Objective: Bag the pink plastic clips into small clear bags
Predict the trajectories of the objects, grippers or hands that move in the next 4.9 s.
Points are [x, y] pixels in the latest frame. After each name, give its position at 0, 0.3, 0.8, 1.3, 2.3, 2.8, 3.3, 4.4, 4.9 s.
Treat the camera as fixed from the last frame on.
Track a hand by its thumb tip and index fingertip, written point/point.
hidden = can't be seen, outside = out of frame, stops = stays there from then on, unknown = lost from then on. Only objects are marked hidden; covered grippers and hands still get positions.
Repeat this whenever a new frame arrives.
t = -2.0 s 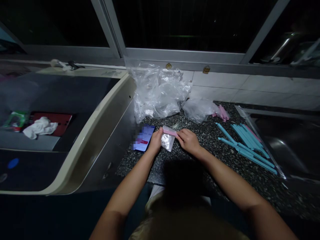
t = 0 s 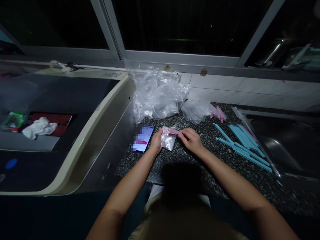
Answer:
pink plastic sealing clip: [173, 131] [174, 132] [176, 133] [180, 133] [187, 133] [187, 134] [188, 135] [191, 133] [190, 137]
left hand: [162, 127]/[165, 132] [161, 127]/[165, 132] [161, 126]/[164, 131] [161, 126]/[165, 132] [161, 126]/[164, 131] [161, 126]/[164, 131] [162, 126]/[165, 132] [173, 136]/[173, 134] [174, 136]/[174, 135]
right hand: [180, 136]/[177, 134] [182, 134]/[179, 132] [187, 134]/[184, 132] [188, 135]/[187, 134] [193, 135]/[191, 133] [192, 135]/[191, 133] [188, 137]/[188, 133] [189, 134]/[189, 133] [188, 137]/[188, 136]

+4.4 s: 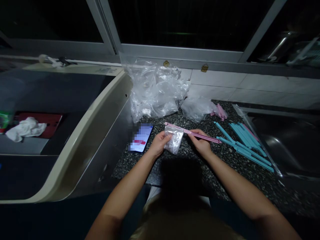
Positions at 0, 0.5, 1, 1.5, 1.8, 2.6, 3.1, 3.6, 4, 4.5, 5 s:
pink plastic sealing clip: [191, 133] [191, 136] [188, 138] [186, 139] [186, 140] [184, 140] [181, 137] [175, 135] stops
right hand: [189, 134]/[189, 132] [188, 137]/[188, 136] [186, 138]/[186, 138] [184, 140]/[183, 140] [184, 141]/[183, 141] [185, 143]/[188, 138] [186, 142]/[186, 140] [184, 143]/[183, 140] stops

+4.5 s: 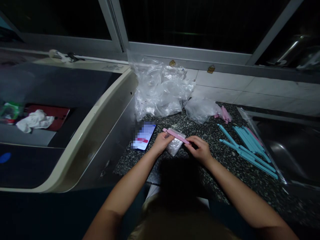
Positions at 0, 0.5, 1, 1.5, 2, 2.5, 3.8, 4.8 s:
pink plastic sealing clip: [177, 136] [177, 135] [178, 135] [177, 135] [174, 135] [170, 132] [178, 139] [178, 139]
small clear plastic bag: [174, 145] [174, 145] [174, 144] [172, 145] [171, 141] [168, 139] [173, 147] [174, 148]
left hand: [177, 137]/[174, 138] [176, 137]/[175, 138] [175, 137]/[174, 137] [176, 138]/[175, 138] [173, 133]/[171, 135] [169, 130]/[167, 134] [178, 136]/[175, 140] [179, 138]/[176, 141]
right hand: [186, 144]/[184, 142] [186, 142]/[185, 142] [186, 142]/[185, 141] [185, 143]/[183, 142] [181, 142]/[180, 140] [178, 139]/[177, 138] [179, 146]/[181, 147] [178, 145]/[180, 146]

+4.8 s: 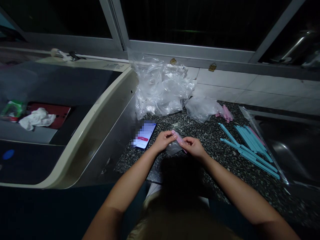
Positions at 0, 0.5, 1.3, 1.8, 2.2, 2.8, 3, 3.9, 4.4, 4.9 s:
pink plastic sealing clip: [178, 138] [178, 138] [178, 137] [187, 131] [187, 131] [180, 138] [180, 131] [181, 133] [181, 136] [213, 119]
small clear plastic bag: [174, 147] [174, 147] [175, 146] [183, 139] [184, 139] [181, 146] [179, 138] [179, 138] [181, 142] [206, 124]
left hand: [179, 136]/[176, 140] [178, 136]/[176, 140] [179, 135]/[176, 139] [181, 140]/[178, 145] [181, 141]/[178, 147] [181, 139]/[177, 142] [175, 132]/[172, 135] [176, 133]/[173, 135] [180, 137]/[178, 138] [203, 127]/[203, 127]
right hand: [178, 144]/[181, 145] [178, 143]/[181, 145] [180, 142]/[182, 144] [189, 136]/[189, 137] [191, 135]/[190, 135] [186, 141]/[186, 141] [186, 140]/[187, 138] [189, 138]/[189, 133] [188, 139]/[187, 136] [217, 124]/[216, 123]

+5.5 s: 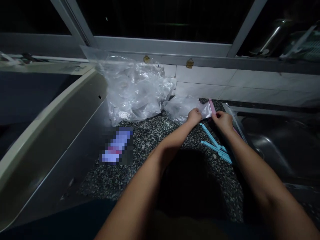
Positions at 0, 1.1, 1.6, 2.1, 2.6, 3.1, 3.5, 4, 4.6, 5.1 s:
large crinkled clear plastic bag: hidden hidden hidden [159, 92] [168, 100] [183, 130] [181, 154] [176, 151] [164, 155] [163, 160]
left hand: [199, 114]/[200, 112] [202, 114]/[198, 108] [180, 113]/[181, 112] [158, 104]/[158, 100] [164, 104]/[167, 94] [178, 155]/[175, 154] [171, 179]/[172, 174] [151, 143]/[155, 132] [134, 172]/[136, 168] [132, 183]/[133, 178]
right hand: [212, 115]/[212, 116] [212, 114]/[215, 117] [201, 110]/[201, 110] [164, 97]/[165, 91] [174, 102]/[174, 102] [188, 158]/[188, 156] [191, 182]/[191, 183] [211, 153]/[210, 147] [200, 146]/[201, 145] [192, 139]/[193, 141]

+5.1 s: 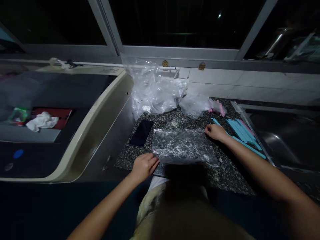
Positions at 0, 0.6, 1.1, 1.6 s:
large crinkled clear plastic bag: [181, 145] [184, 143] stops
left hand: [158, 160]/[157, 158] [161, 132]/[162, 127] [161, 142]/[165, 138] [163, 158]/[164, 159]
right hand: [205, 130]/[205, 132] [208, 127]/[207, 128] [215, 131]/[214, 129] [219, 151]/[218, 153]

